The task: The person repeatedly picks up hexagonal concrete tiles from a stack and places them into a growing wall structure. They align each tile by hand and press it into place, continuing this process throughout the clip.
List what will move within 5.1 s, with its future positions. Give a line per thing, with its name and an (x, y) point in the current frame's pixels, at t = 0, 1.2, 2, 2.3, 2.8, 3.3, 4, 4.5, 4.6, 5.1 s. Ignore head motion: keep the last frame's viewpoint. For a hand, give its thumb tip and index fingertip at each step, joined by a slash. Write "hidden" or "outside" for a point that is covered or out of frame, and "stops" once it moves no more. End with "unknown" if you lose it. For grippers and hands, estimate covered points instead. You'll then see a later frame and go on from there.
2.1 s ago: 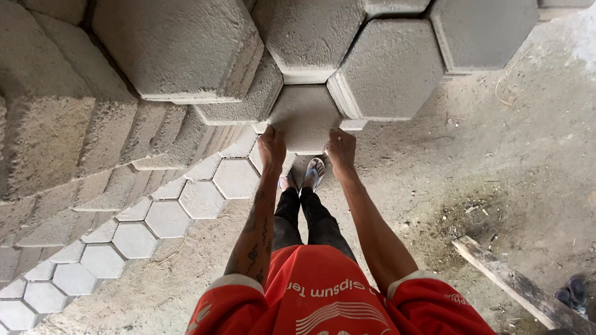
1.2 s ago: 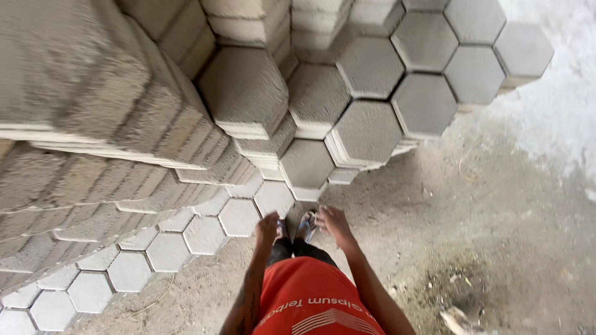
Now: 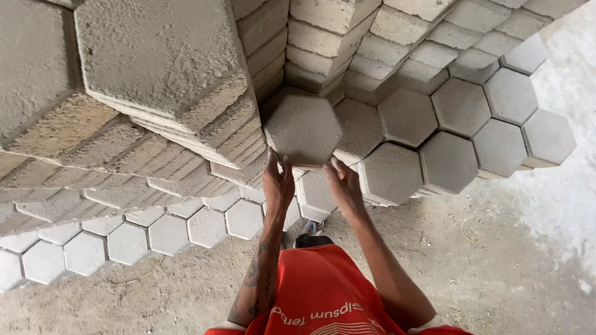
hexagonal concrete tile: (303, 129) (330, 197) (335, 200) (336, 203) (341, 187) (344, 185) (339, 181) stops
left hand: (287, 156)/(272, 146) (302, 193)/(289, 184) (316, 204)/(306, 186) (313, 226)/(323, 203) (316, 210)/(319, 189) (323, 211)/(336, 189) (317, 218)/(300, 197) (300, 161)/(285, 159) (299, 154)/(294, 152) (300, 146)/(299, 149)
right hand: (328, 167)/(332, 160) (352, 197)/(357, 186) (348, 209)/(359, 202) (329, 230)/(342, 210) (331, 216)/(343, 197) (342, 214)/(346, 192) (341, 218)/(348, 200) (351, 131)/(353, 121) (334, 121)/(340, 114) (318, 122)/(325, 121)

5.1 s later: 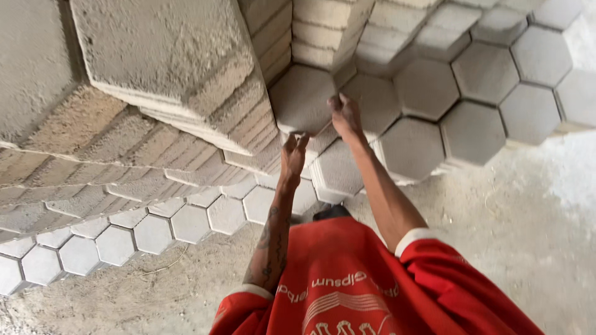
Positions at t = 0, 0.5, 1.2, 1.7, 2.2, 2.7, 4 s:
hexagonal concrete tile: (303, 98) (313, 126) (314, 125) (352, 181) (352, 181) (353, 180) (351, 165)
left hand: (312, 125)/(311, 129) (288, 149)/(283, 141) (291, 150)/(284, 135) (335, 178)/(323, 167) (335, 179)/(326, 166) (339, 209)/(348, 187) (300, 173)/(301, 161)
right hand: (329, 99)/(336, 98) (340, 144)/(350, 145) (335, 112)/(344, 102) (379, 187)/(389, 183) (378, 192)/(385, 188) (354, 210)/(365, 191) (350, 180)/(355, 164)

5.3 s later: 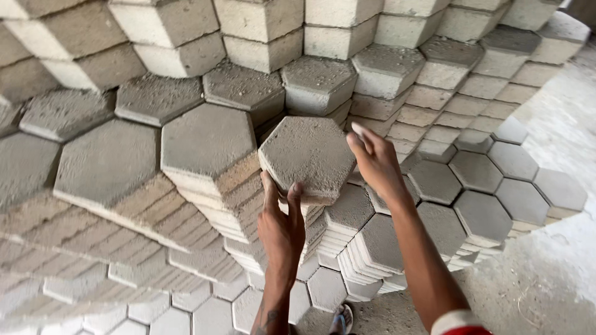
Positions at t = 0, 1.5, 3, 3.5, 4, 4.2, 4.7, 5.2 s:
hexagonal concrete tile: (306, 155) (314, 188) (328, 275) (328, 269) (326, 272) stops
left hand: (298, 186)/(267, 173) (281, 214)/(267, 196) (314, 276)/(307, 271) (315, 278)/(312, 281) (309, 280)/(308, 282) (308, 290)/(305, 291) (300, 326)/(303, 331) (302, 246)/(306, 240)
right hand: (346, 138)/(352, 128) (348, 176)/(357, 160) (341, 280)/(346, 280) (339, 280)/(340, 282) (340, 287)/(336, 292) (339, 286)/(338, 288) (329, 317)/(328, 321) (339, 227)/(341, 227)

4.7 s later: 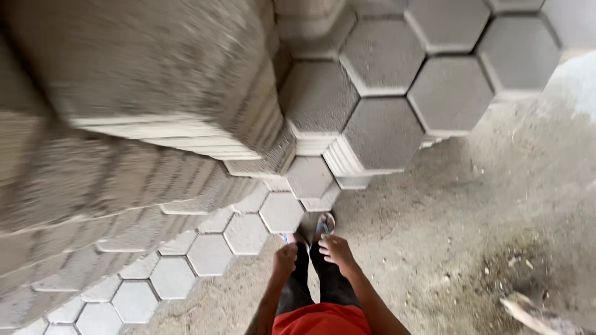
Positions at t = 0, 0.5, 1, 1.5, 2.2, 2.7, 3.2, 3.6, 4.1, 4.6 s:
hexagonal concrete tile: hidden hidden hidden hidden hidden hidden hidden (300, 264) (318, 218) (315, 173)
left hand: (294, 245)/(299, 247) (244, 218)/(251, 195) (98, 276)/(78, 199) (141, 203)/(102, 182) (116, 207)/(103, 195) (130, 217)/(103, 193) (135, 246)/(122, 203) (267, 269)/(252, 249) (299, 228)/(289, 223) (296, 186)/(290, 179)
right hand: (323, 237)/(323, 237) (299, 165)/(304, 154) (212, 108)/(255, 61) (277, 2)/outside (222, 31)/outside (185, 58)/(218, 13) (271, 183)/(289, 123) (343, 253)/(356, 223) (331, 229)/(342, 223) (329, 187)/(338, 178)

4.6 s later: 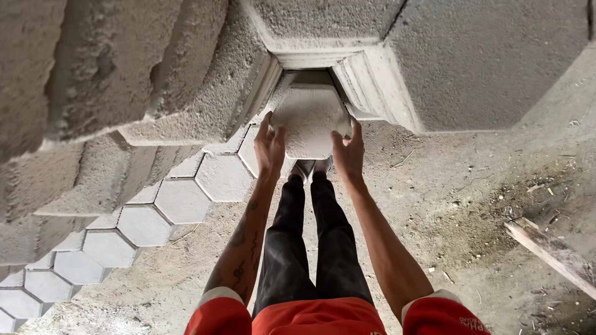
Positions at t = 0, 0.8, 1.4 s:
hexagonal concrete tile: (310, 122) (306, 106) (308, 104)
left hand: (280, 129)/(272, 114) (288, 143)/(267, 114) (300, 140)/(300, 119)
right hand: (335, 134)/(351, 115) (322, 139)/(343, 108) (316, 141)/(317, 115)

